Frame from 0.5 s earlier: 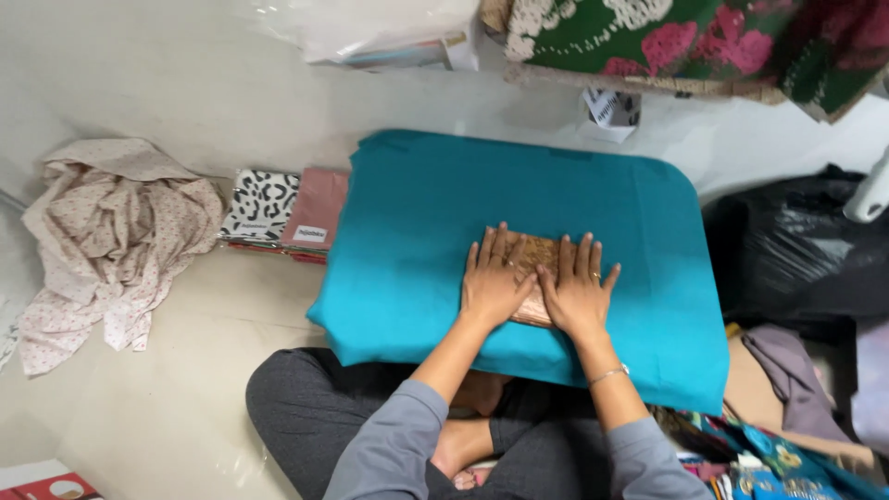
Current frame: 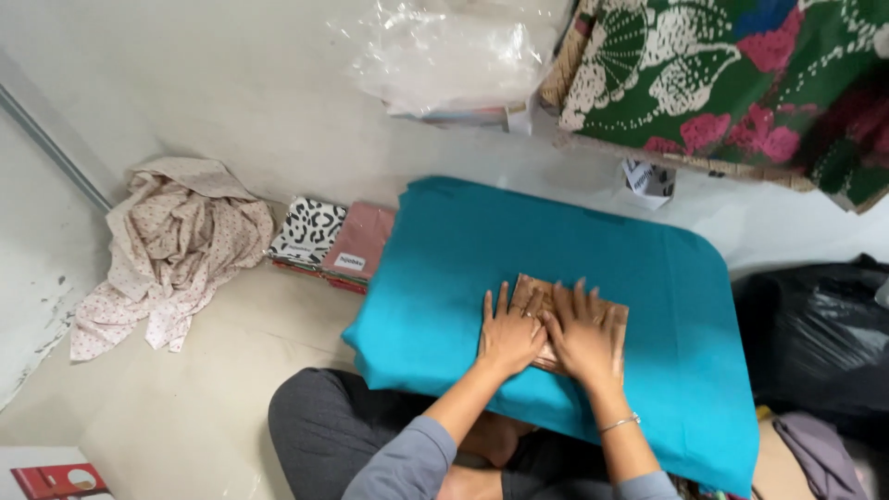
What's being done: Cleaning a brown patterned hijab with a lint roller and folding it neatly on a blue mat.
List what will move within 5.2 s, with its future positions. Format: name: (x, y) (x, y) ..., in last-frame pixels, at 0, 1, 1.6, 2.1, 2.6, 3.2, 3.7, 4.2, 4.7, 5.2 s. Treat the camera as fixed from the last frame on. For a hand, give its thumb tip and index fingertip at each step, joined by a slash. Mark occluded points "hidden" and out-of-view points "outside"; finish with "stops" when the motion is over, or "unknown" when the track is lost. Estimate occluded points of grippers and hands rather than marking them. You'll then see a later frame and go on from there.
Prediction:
clear plastic bag: (447, 58) (460, 52) (461, 27) (464, 15) outside outside outside outside (394, 7) (399, 3)
left hand: (546, 329)/(540, 290) (453, 88)/(448, 77) outside (441, 6)/(440, 8) outside outside unknown
right hand: (549, 313)/(562, 285) (544, 322)/(562, 293) (543, 321)/(562, 293) (544, 320)/(561, 293) (545, 321)/(563, 294) (547, 323)/(563, 295) (549, 327)/(565, 296) (527, 283)/(529, 251) (436, 65)/(431, 35) (436, 55)/(425, 16)

